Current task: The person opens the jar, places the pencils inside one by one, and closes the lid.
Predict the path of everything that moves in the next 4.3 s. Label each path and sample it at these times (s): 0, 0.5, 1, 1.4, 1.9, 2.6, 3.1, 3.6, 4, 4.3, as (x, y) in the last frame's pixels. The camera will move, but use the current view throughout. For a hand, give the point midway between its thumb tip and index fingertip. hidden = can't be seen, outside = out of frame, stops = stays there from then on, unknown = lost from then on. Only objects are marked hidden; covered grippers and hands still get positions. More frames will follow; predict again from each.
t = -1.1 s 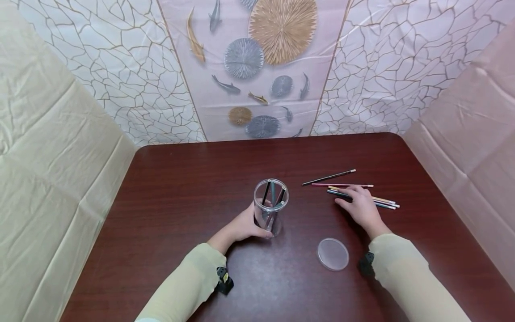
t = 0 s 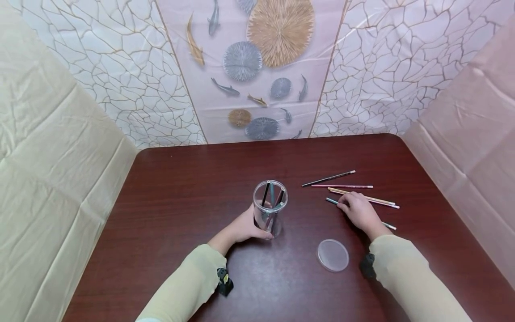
green pencil: (360, 213) (341, 201) (336, 178) (328, 171) (324, 165) (302, 180) (290, 192) (282, 200) (280, 204) (277, 209)
right hand: (343, 203) (340, 191) (339, 163) (343, 151) (347, 145) (324, 163) (308, 186) (297, 198) (295, 202) (291, 204)

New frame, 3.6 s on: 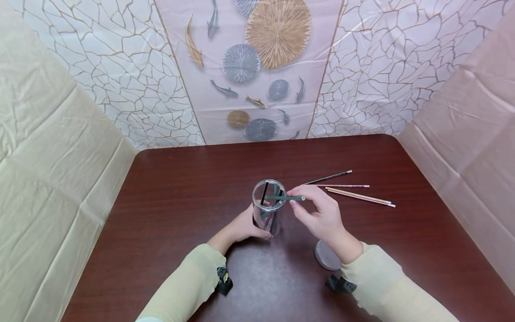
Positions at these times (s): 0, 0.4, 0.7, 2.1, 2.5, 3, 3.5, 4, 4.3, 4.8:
pink pencil: (361, 199) (361, 199) (361, 199) (361, 199) (361, 199) (361, 199) (355, 198) (352, 208) (344, 205) (332, 183)
right hand: (295, 197) (293, 200) (289, 202) (337, 191) (339, 192) (345, 193) (347, 198) (343, 203) (339, 197) (339, 179)

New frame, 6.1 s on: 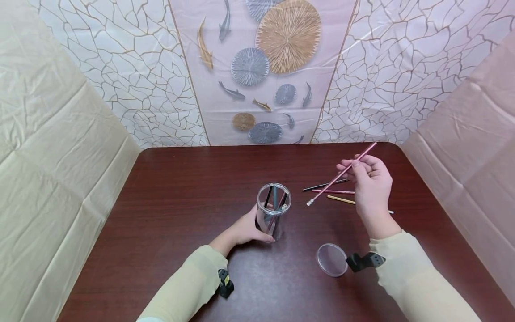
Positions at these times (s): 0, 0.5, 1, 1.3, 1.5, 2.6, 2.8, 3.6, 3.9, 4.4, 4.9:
pink pencil: (341, 174) (341, 168) (331, 169) (332, 167) (328, 168) (303, 182) (301, 183) (294, 188) (292, 191) (284, 199) (280, 202)
right hand: (357, 158) (358, 153) (350, 153) (352, 151) (348, 153) (317, 168) (315, 169) (314, 162) (311, 165) (303, 175) (301, 180)

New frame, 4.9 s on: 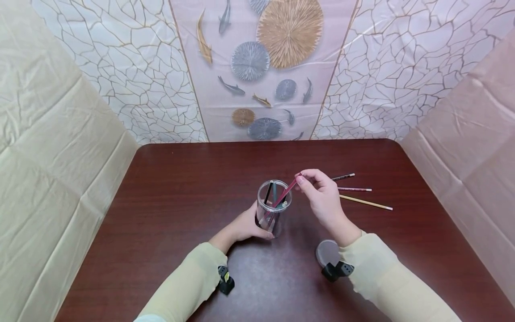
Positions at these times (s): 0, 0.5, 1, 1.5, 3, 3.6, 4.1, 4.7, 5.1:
pink pencil: (281, 199) (279, 201) (270, 196) stops
right hand: (302, 177) (299, 180) (303, 180) (316, 180) (345, 196) (347, 199) (347, 201) (344, 201) (336, 191)

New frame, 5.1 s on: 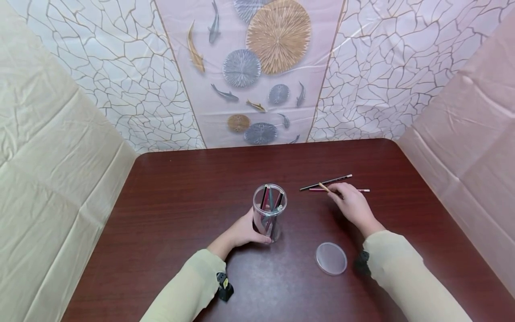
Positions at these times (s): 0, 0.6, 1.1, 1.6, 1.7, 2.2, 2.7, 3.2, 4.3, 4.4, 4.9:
yellow pencil: (345, 204) (331, 192) (325, 189) (321, 183) (321, 182) (319, 173) (325, 168) (306, 182) (281, 195) (281, 195) (275, 201)
right hand: (332, 192) (326, 179) (325, 174) (326, 170) (327, 168) (336, 160) (352, 155) (330, 164) (296, 173) (296, 175) (291, 181)

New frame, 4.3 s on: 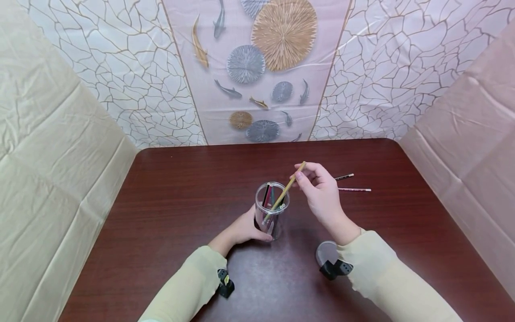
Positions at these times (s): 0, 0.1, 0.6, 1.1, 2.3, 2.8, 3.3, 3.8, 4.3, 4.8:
yellow pencil: (284, 193) (284, 193) (278, 200) (263, 199) stops
right hand: (301, 171) (300, 173) (295, 179) (296, 178) (329, 182) (333, 188) (329, 189) (330, 193) (327, 190) (333, 173)

